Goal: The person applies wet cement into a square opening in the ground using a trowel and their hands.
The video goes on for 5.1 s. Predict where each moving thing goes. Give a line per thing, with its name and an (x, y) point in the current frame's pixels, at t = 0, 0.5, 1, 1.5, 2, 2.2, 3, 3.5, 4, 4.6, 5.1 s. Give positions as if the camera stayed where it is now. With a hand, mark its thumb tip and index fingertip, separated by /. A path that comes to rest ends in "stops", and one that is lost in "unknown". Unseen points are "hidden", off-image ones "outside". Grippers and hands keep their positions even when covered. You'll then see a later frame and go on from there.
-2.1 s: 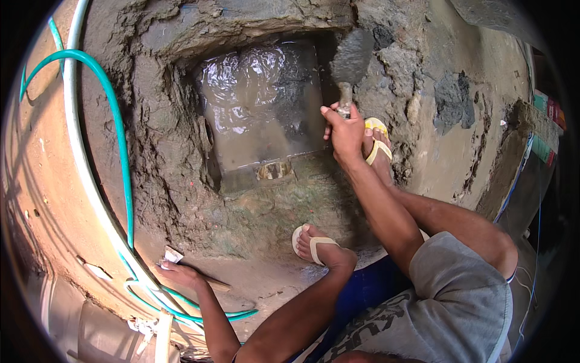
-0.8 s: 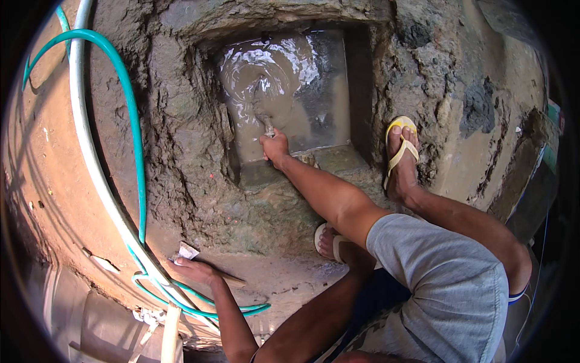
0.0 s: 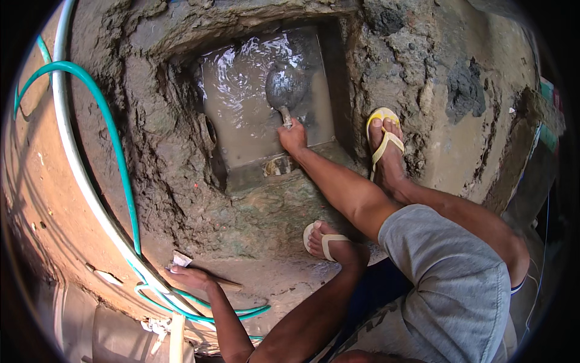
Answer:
metal trowel with dark handle: (285, 100) (413, 76) (255, 97) (258, 91) (279, 74) (284, 67) (441, 67) (277, 93) (286, 70) (303, 63) (459, 72)
right hand: (282, 128)/(287, 122) (385, 101)/(387, 102) (269, 120)/(272, 114) (259, 104)/(268, 96) (278, 89)/(282, 87) (281, 86)/(285, 85) (425, 85)/(414, 90) (277, 110)/(279, 117) (283, 85)/(293, 84) (296, 80)/(307, 83) (448, 85)/(435, 87)

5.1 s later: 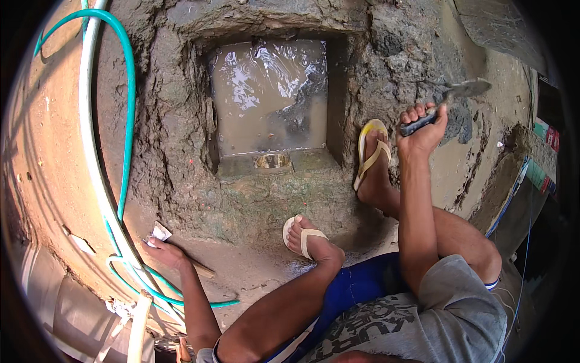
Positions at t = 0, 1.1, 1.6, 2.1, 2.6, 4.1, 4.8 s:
metal trowel with dark handle: (450, 94) (284, 50) (281, 38) (286, 42) (289, 49) hidden (283, 41)
right hand: (439, 105)/(427, 105) (279, 68)/(292, 56) (276, 35)/(287, 37) (281, 55)/(293, 46) (292, 77)/(302, 65) (281, 33)/(287, 34) (277, 53)/(292, 43)

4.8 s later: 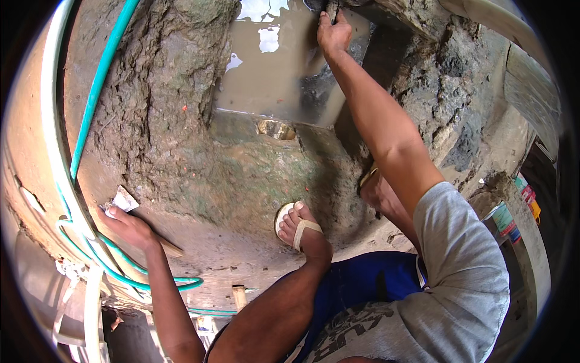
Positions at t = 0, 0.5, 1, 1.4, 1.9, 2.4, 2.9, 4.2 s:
metal trowel with dark handle: (333, 5) (328, 22) (312, 46) (278, 26) (286, 29) (289, 28) (321, 36) (480, 144)
right hand: (322, 14)/(339, 11) (320, 53)/(335, 48) (316, 83)/(322, 83) (279, 55)/(295, 49) (272, 49)/(284, 51) (281, 53)/(294, 55) (304, 59)/(317, 61) (475, 153)/(468, 150)

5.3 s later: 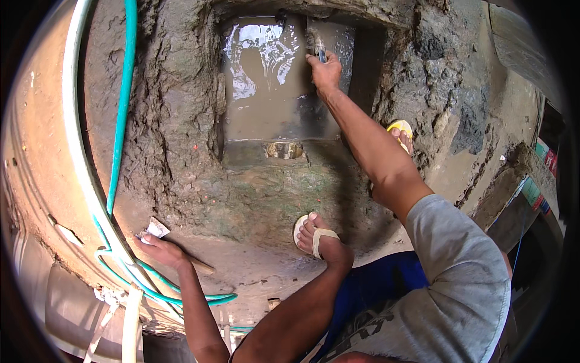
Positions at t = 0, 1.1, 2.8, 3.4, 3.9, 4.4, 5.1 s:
metal trowel with dark handle: (314, 44) (308, 23) (294, 23) (298, 22) (304, 35) (304, 47) (297, 70)
right hand: (307, 56)/(317, 54) (304, 34)/(302, 36) (297, 12)/(296, 14) (294, 32)/(294, 37) (303, 64)/(304, 68) (308, 85)/(313, 80) (296, 94)/(304, 88)

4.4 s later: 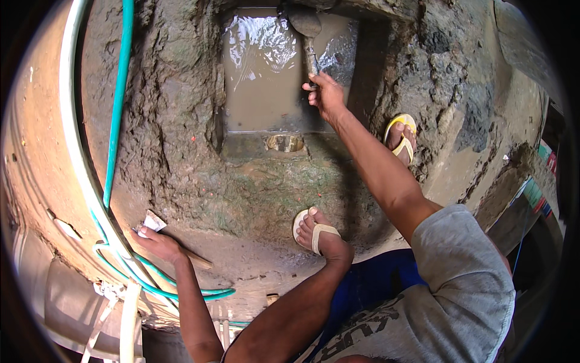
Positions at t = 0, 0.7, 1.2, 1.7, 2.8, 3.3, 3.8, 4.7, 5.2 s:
metal trowel with dark handle: (307, 38) (300, 62) (265, 44) (281, 46) (324, 47) (325, 48) (330, 47) (333, 49) (334, 50)
right hand: (311, 77)/(317, 72) (299, 86)/(307, 80) (264, 70)/(278, 69) (274, 72)/(289, 71) (311, 69)/(325, 71) (313, 68)/(327, 71) (316, 68)/(331, 71) (319, 68)/(332, 71) (322, 67)/(331, 71)

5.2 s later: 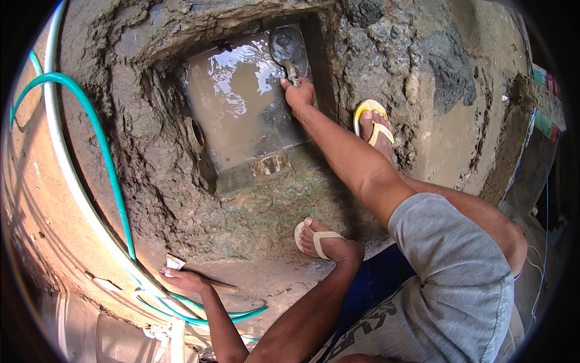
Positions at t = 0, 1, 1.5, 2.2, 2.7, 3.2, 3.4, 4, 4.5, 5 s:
metal trowel with dark handle: (288, 60) (298, 59) (421, 67) (458, 62) (266, 92) (254, 84) (258, 80) (277, 78) (286, 79) (299, 73)
right hand: (282, 81)/(294, 80) (291, 89)/(309, 85) (409, 91)/(402, 97) (454, 68)/(436, 70) (261, 114)/(267, 119) (253, 101)/(258, 108) (259, 97)/(264, 104) (271, 91)/(277, 97) (285, 94)/(295, 97) (291, 95)/(307, 94)

